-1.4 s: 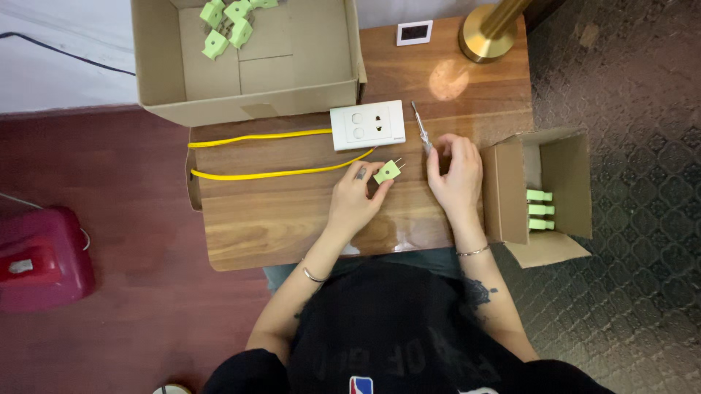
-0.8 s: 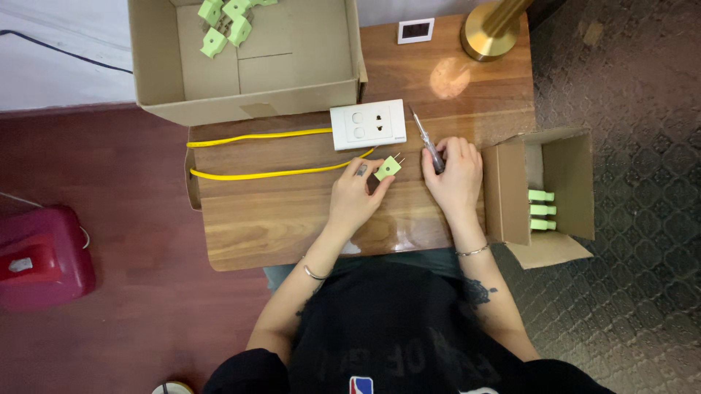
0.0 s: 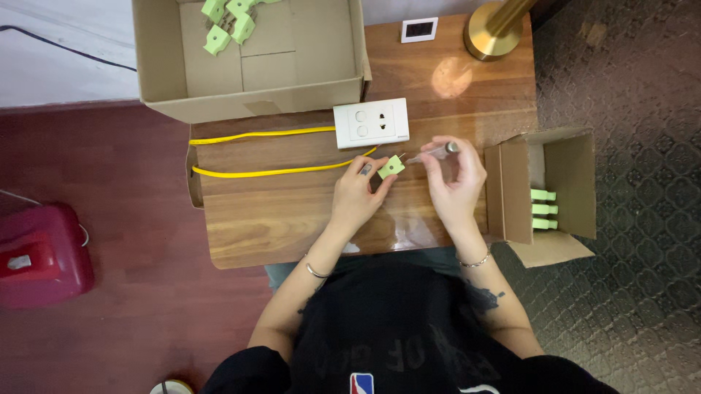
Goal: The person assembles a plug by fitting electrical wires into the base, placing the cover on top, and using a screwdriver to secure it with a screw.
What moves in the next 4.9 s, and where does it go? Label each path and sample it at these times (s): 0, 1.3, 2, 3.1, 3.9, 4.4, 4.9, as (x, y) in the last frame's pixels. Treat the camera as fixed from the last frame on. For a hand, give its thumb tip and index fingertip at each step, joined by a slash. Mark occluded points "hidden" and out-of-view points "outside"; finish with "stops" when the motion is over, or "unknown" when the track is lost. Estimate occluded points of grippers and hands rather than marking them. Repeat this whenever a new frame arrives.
clear-handled screwdriver: (433, 153) (411, 154) (404, 161) (407, 158) (402, 160) stops
right hand: (423, 152)/(436, 143) (389, 154)/(408, 146) (386, 163)/(394, 159) (409, 161)/(395, 157) (404, 163)/(387, 153) (385, 175)/(394, 159) (383, 184)/(390, 155)

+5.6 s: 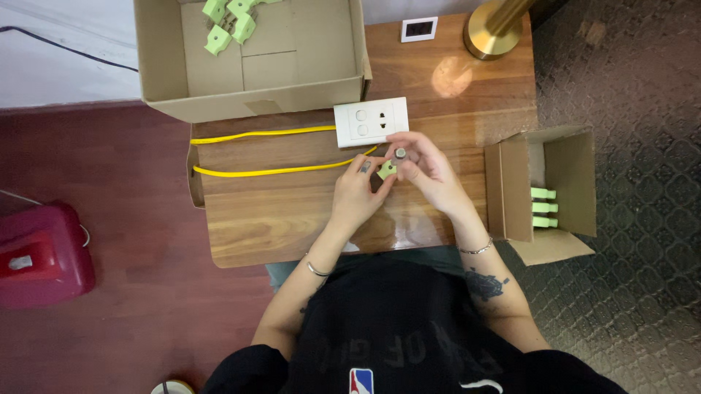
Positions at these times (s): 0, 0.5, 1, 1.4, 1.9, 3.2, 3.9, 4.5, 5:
right hand: (401, 163)/(390, 136) (389, 169)/(394, 157) (387, 176)/(388, 139) (388, 170)/(395, 154) (389, 172)/(394, 146) (397, 158)/(388, 145) (395, 160)/(396, 148) stops

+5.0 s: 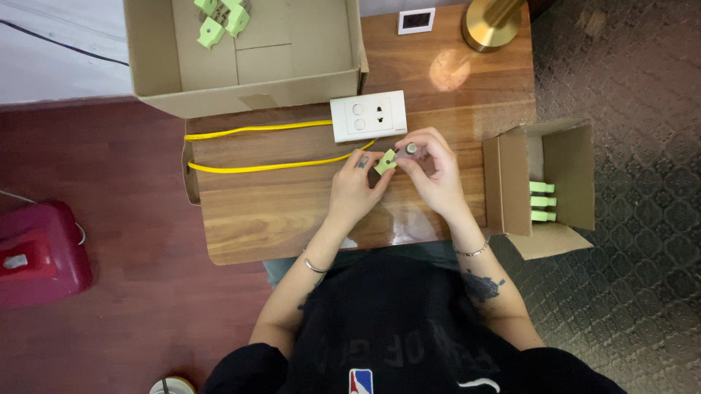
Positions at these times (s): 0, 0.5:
clear-handled screwdriver: (405, 152) (447, 151)
right hand: (395, 157)/(396, 143) (439, 152)/(448, 143)

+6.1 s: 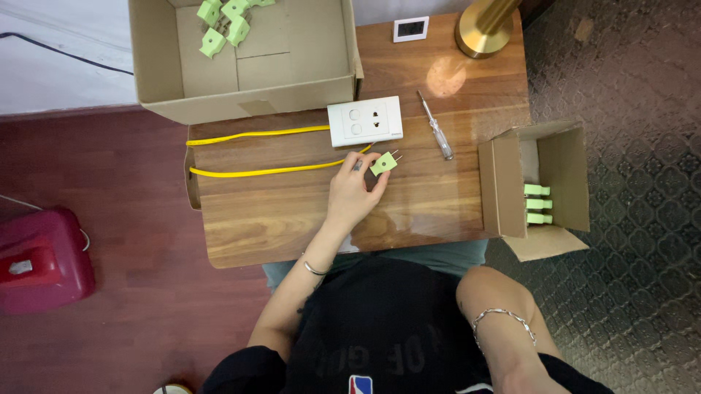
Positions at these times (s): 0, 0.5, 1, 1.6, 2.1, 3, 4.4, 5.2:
green plug base: (383, 165) (383, 166) (383, 166) (382, 167) (382, 178) stops
green plug cover: (383, 164) (383, 164) (383, 164) (383, 164) (382, 177) (381, 177) (395, 155) (388, 161)
metal plug prong: (395, 152) (395, 153) (395, 153) (394, 154) (397, 170) stops
metal plug prong: (399, 158) (398, 159) (398, 159) (398, 160) (397, 177) stops
left hand: (387, 176)/(379, 158) (387, 177)/(379, 159) (387, 176)/(378, 159) (384, 179)/(377, 161) (380, 191)/(378, 171) stops

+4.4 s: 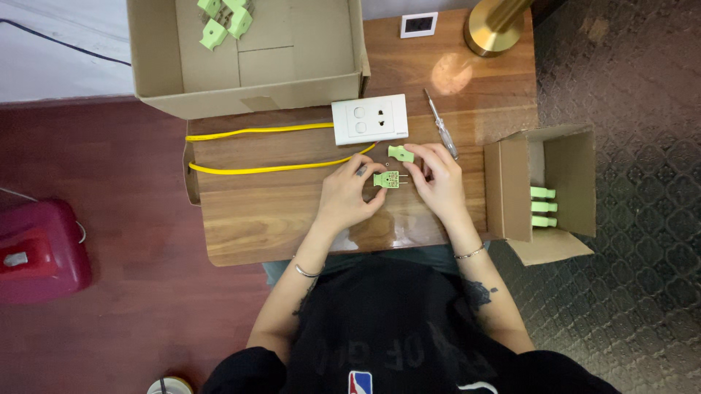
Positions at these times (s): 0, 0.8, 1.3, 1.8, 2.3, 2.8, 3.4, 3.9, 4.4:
right hand: (408, 163)/(406, 148) (408, 165)/(397, 155) (407, 165)/(397, 160) (409, 160)/(402, 154) (407, 161)/(403, 158) (414, 167)/(412, 161) (406, 173)/(404, 173) (411, 173)/(408, 171) (416, 172)/(415, 169)

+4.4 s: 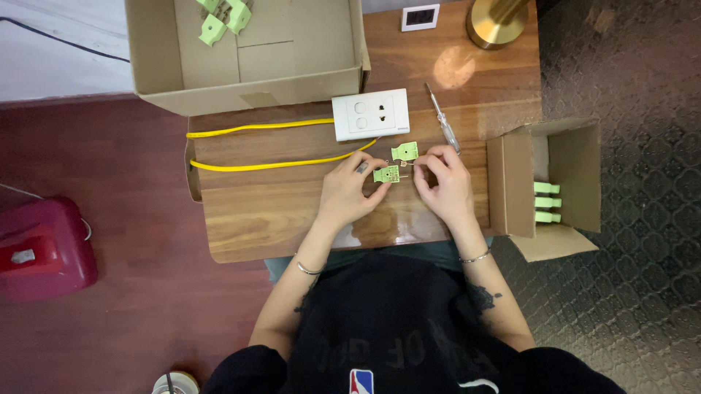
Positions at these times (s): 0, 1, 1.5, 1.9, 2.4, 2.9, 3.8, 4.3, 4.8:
yellow cable: (283, 164) (283, 164) (283, 164) (283, 164) (283, 164) (283, 164) (282, 173) (278, 178) (280, 179)
left hand: (387, 188)/(385, 168) (386, 188)/(384, 168) (387, 188)/(384, 168) (387, 188)/(384, 168) (386, 189)/(384, 169) (386, 190)/(385, 170) (367, 157)/(366, 154) (365, 176)/(367, 174) (367, 178)/(370, 180)
right hand: (417, 167)/(416, 165) (404, 180)/(404, 177) (409, 176)/(410, 173) (411, 174)/(414, 173) (412, 175)/(410, 168) (399, 182)/(401, 167) stops

